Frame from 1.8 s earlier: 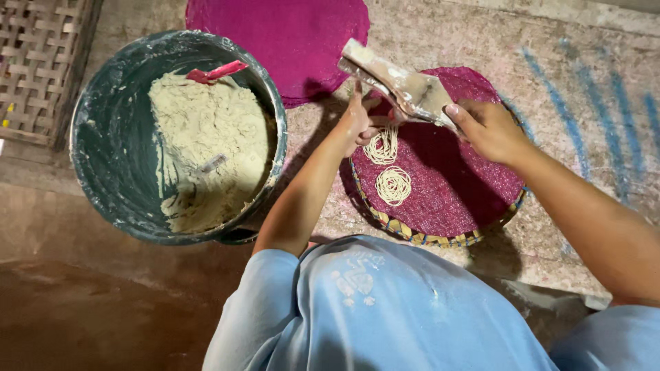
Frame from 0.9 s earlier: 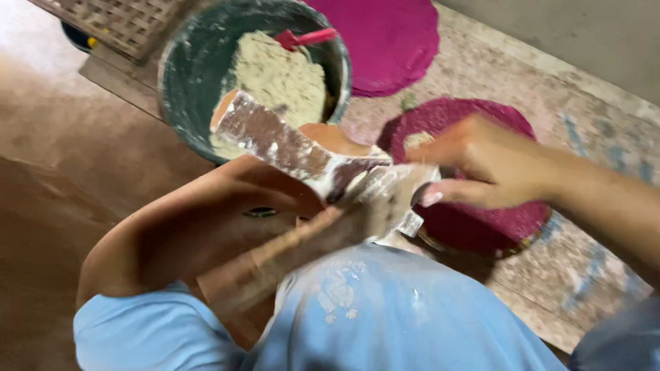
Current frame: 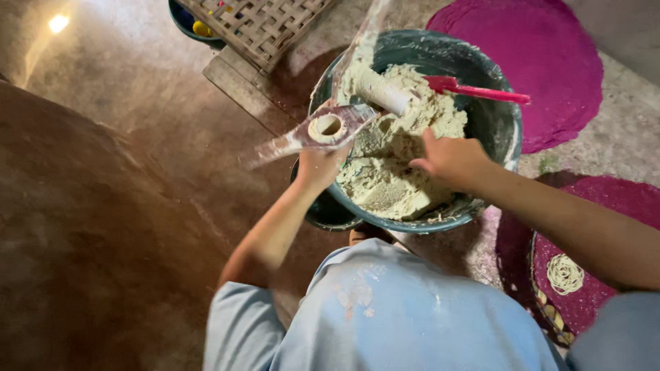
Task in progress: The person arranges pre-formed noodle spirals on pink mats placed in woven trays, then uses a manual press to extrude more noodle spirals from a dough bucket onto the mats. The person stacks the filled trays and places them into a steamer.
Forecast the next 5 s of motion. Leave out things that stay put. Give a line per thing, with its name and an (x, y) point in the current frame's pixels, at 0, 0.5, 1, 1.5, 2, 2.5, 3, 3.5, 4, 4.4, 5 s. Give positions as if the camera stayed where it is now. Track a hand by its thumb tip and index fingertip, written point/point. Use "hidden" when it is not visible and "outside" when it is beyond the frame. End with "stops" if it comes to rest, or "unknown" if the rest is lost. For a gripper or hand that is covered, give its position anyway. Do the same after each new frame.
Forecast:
wooden noodle press: (335, 118) (335, 136) (338, 137) (350, 113) (393, 138) (372, 84) (376, 90) (387, 137) (387, 134) (388, 130) (364, 87)
wooden dough scooping stick: (397, 165) (405, 154) (412, 152) (421, 149) (422, 145) (418, 129) (435, 128) (438, 151) (435, 146) (424, 144) (426, 103)
left hand: (351, 133)/(345, 113) (354, 141)/(334, 114) (354, 141)/(336, 112) (357, 128)/(344, 87) (409, 161)/(416, 125) (386, 95)/(372, 45) (384, 102)/(385, 51) (392, 155)/(395, 141) (390, 151)/(394, 141) (395, 153)/(403, 106) (377, 98)/(377, 77)
right hand: (415, 164)/(433, 141) (443, 156)/(437, 150) (414, 202)/(410, 195) (478, 169)/(465, 162) (454, 157)/(431, 143) (442, 161)/(435, 142) (474, 156)/(462, 146) (491, 154)/(460, 141) (490, 155)/(480, 152) (467, 157)/(462, 150) (460, 145)/(447, 122)

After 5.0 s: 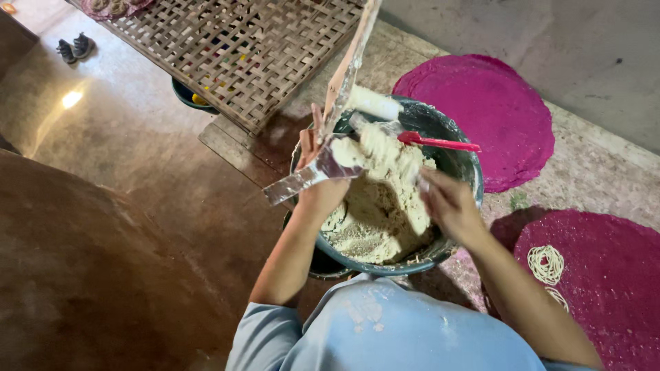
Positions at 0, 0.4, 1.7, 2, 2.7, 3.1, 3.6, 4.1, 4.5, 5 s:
wooden noodle press: (335, 146) (302, 126) (658, 367) outside outside (631, 365) (612, 305) (620, 304) (635, 294) (631, 293)
wooden dough scooping stick: (392, 157) (374, 207) (378, 231) stops
round woven tray with pink mat: (598, 289) (598, 289) (598, 289) (584, 301) (595, 311) (654, 314) stops
left hand: (348, 154)/(346, 138) (318, 144)/(310, 119) outside/(617, 352) (559, 233)/(573, 209) (514, 294)/(498, 255) (588, 252)/(655, 242) (550, 211)/(576, 207) (547, 197)/(569, 204) (561, 191)/(592, 207) (533, 287)/(560, 262)
right hand: (427, 191)/(414, 171) (411, 233)/(401, 215) outside outside outside outside outside outside outside/(638, 354) outside/(628, 347)

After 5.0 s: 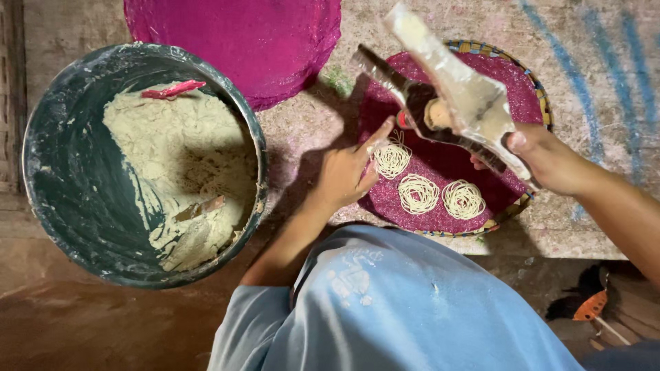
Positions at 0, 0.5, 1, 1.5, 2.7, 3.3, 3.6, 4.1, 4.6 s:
wooden noodle press: (459, 106) (508, 105) (494, 105) (458, 93) (449, 64) (462, 86) (480, 48) (475, 38) (486, 36)
left hand: (374, 160)/(383, 120) (382, 139)/(389, 123) (376, 139)/(387, 124) (350, 23)/(381, 1) (360, 20)/(391, 30) (357, 20)/outside outside outside outside
right hand: (507, 131)/(477, 154) (568, 142)/(528, 147) (559, 140)/(524, 159) (518, 113)/(490, 153) (496, 82)/(476, 98) (516, 106)/(485, 142) (521, 72)/(506, 99) (514, 60)/(503, 93) (533, 52)/(521, 58)

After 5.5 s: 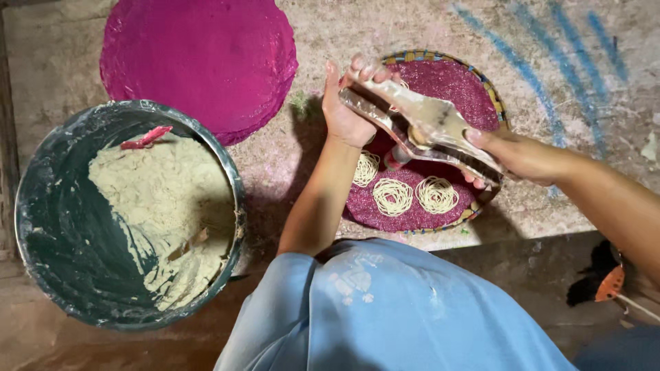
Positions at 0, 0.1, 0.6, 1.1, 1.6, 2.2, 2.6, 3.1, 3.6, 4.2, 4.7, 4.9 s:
wooden noodle press: (428, 126) (423, 124) (418, 113) (433, 104) (459, 92) (454, 127) (454, 116) (465, 106) (495, 75) (514, 74) (298, 139) (213, 282)
left hand: (326, 62)/(354, 70) (327, 64)/(347, 79) (329, 57)/(349, 74) (349, 57)/(375, 58) (372, 134)/(376, 139) (362, 72)/(386, 92) (359, 69)/(386, 85) (377, 73)/(409, 73) (433, 129)/(418, 92) (171, 289)/(167, 274) (97, 367)/(90, 312) (224, 284)/(197, 257)
right hand: (473, 135)/(461, 163) (462, 135)/(459, 155) (455, 127)/(456, 140) (474, 120)/(472, 134) (496, 113)/(486, 130) (490, 140)/(490, 150) (496, 127)/(492, 136) (515, 115)/(510, 130) (534, 98)/(517, 115) (539, 108)/(499, 124) (344, 174)/(332, 164) (258, 276)/(234, 241)

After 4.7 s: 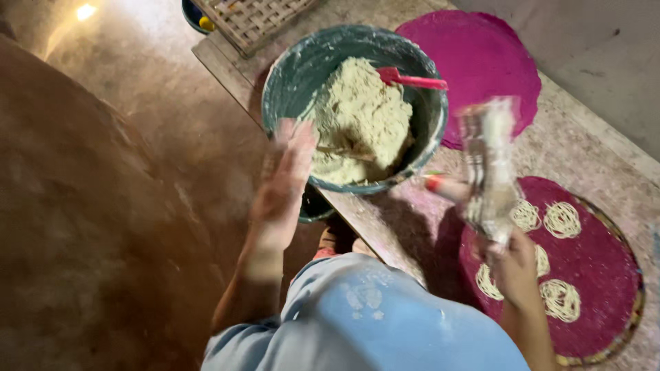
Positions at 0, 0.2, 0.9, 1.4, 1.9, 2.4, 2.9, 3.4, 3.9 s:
wooden noodle press: (487, 185) (358, 193) (297, 110) (290, 100) (292, 112) (292, 103) (316, 107) (315, 103) (316, 90)
wooden dough scooping stick: (345, 154) (345, 154) (342, 153) (339, 153) (362, 152) (341, 173) (364, 112) (353, 105) (362, 85)
left hand: (295, 154)/(293, 128) (360, 202)/(355, 172) (274, 119)/(287, 113) (297, 126)/(297, 110) (309, 121)/(298, 93) (305, 113)/(297, 87) (326, 128)/(333, 89) (323, 122)/(329, 101) (324, 108)/(326, 83)
right hand: (492, 236)/(482, 223) (401, 220)/(408, 188) (420, 144)/(417, 128) (366, 170)/(361, 154) (394, 164)/(393, 160) (357, 184)/(356, 182) (408, 121)/(405, 121) (413, 125)/(409, 122) (426, 101)/(408, 95)

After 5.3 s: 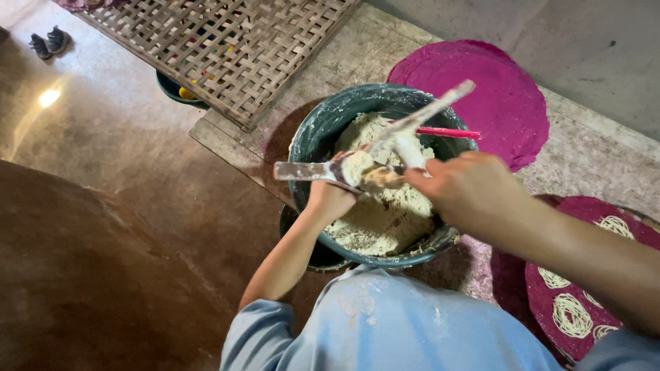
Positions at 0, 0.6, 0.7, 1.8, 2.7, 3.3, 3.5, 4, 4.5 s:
wooden noodle press: (356, 165) (328, 142) (336, 146) (570, 325) outside outside outside outside outside
wooden dough scooping stick: (387, 177) (379, 161) (383, 152) hidden (413, 223) stops
round woven tray with pink mat: (603, 283) (603, 283) (603, 283) (603, 283) (602, 290) (580, 276) (641, 293) stops
left hand: (358, 176)/(356, 151) (350, 152)/(340, 128) (355, 159)/(330, 123) (535, 342)/(544, 302) (529, 297)/(506, 256) (553, 194)/(544, 184) outside (652, 285)/outside (632, 257)/(646, 263)
right hand: (435, 181)/(414, 175) (416, 194)/(405, 181) (409, 181)/(401, 165) outside outside outside outside outside outside

